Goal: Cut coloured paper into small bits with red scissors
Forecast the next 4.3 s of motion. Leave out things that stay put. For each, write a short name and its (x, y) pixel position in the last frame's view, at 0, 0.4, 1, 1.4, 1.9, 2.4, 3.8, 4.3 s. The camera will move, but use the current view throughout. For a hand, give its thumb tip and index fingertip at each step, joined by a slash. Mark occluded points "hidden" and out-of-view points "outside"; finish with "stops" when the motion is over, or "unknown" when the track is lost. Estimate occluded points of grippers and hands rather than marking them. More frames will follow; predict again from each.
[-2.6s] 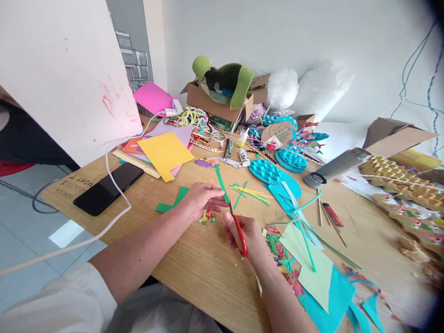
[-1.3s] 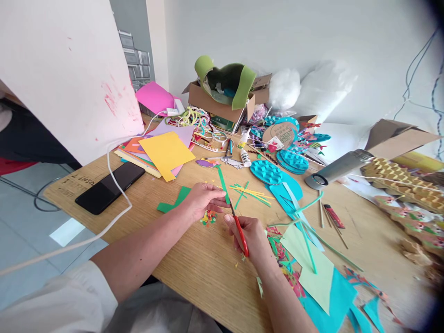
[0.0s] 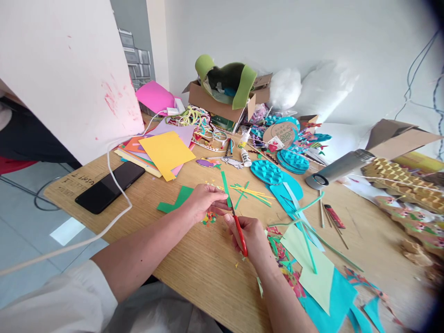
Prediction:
green paper strip: (226, 189) (227, 190) (226, 191) (227, 193) (228, 194) (229, 196) (229, 198) (230, 200)

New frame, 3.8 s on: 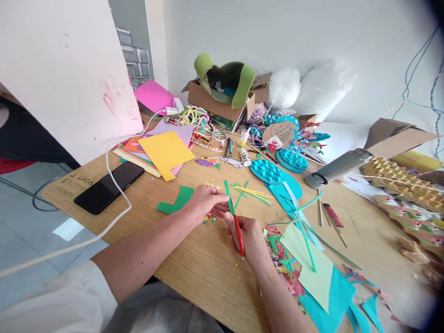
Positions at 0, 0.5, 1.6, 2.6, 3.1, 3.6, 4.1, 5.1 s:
red-handled scissors: (238, 228) (238, 228) (238, 228) (238, 228) (238, 228) (240, 227) (269, 221) (258, 219)
right hand: (224, 213)/(231, 238) (222, 215)/(230, 236) (221, 215)/(230, 237) (222, 216)/(232, 236) (223, 215)/(233, 236) (223, 214)/(231, 234) (286, 205)/(253, 211) (240, 210)/(239, 208)

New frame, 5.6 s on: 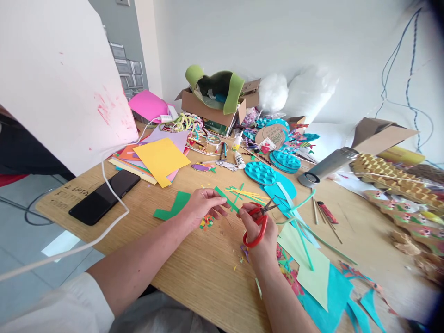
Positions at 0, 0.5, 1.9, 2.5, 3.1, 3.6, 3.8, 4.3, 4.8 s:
red-handled scissors: (259, 219) (262, 218) (239, 228) (233, 230) stops
green paper strip: (228, 200) (235, 204) (221, 188) stops
left hand: (230, 199)/(225, 203) (224, 197)/(229, 199) (226, 196)/(222, 196) stops
right hand: (240, 208)/(243, 208) (242, 207)/(245, 207) (225, 214)/(227, 234) (218, 220)/(225, 241) (218, 219)/(226, 240) stops

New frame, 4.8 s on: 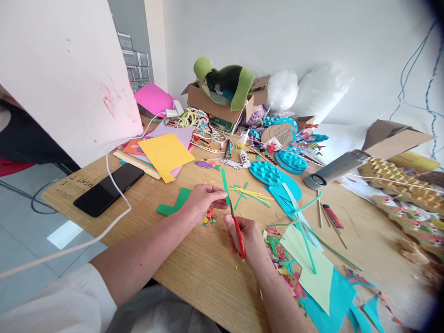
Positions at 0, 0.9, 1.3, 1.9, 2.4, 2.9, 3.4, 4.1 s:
left hand: (229, 195)/(226, 195) (231, 196)/(227, 196) (232, 197)/(229, 199) (232, 198)/(229, 199) (233, 200)/(229, 201) stops

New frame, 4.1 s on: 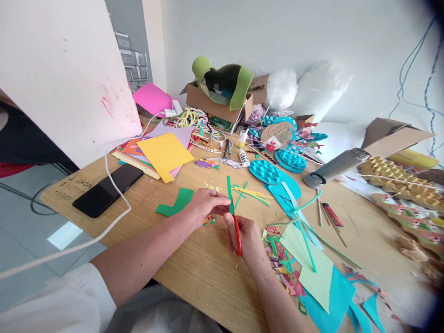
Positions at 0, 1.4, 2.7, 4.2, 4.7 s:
red-handled scissors: (237, 228) (242, 225) (230, 233) (249, 191) (238, 190)
green paper strip: (230, 193) (230, 195) (213, 174) (214, 179) (205, 200)
left hand: (234, 203)/(230, 203) (234, 203)/(230, 203) (217, 181)/(214, 181) (220, 180)/(218, 181) (222, 194)/(218, 195)
right hand: (223, 215)/(231, 237) (228, 211)/(231, 232) (230, 232)/(222, 226) (229, 186)/(233, 186) (225, 195)/(225, 193)

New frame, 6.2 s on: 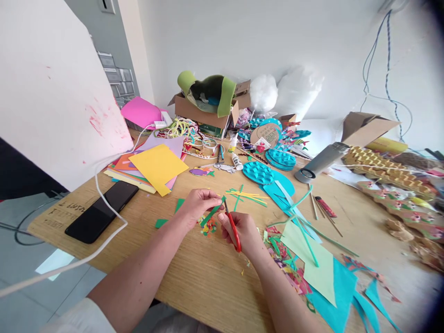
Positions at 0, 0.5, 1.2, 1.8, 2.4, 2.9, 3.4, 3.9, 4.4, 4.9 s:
red-handled scissors: (232, 224) (232, 224) (233, 223) (233, 223) (235, 223) (242, 236) (238, 228) (246, 219) (238, 218) (235, 230)
green paper strip: (212, 214) (211, 215) (211, 215) (211, 215) (212, 213) (217, 200) (219, 204) (216, 194) (211, 189) (201, 184)
left hand: (224, 201)/(222, 201) (224, 201)/(223, 203) (224, 202)/(222, 203) (224, 202)/(223, 203) (226, 206)/(222, 205) (220, 201)/(218, 202) (220, 204)/(219, 204) (203, 175)/(217, 191) (218, 189)/(217, 191) (209, 183)/(207, 186)
right hand: (216, 216)/(224, 232) (216, 215)/(222, 233) (216, 215)/(226, 234) (217, 212)/(227, 233) (219, 210)/(228, 232) (226, 231)/(242, 243) (221, 222)/(232, 237) (226, 207)/(234, 228) (223, 202)/(226, 224) (219, 221)/(229, 236)

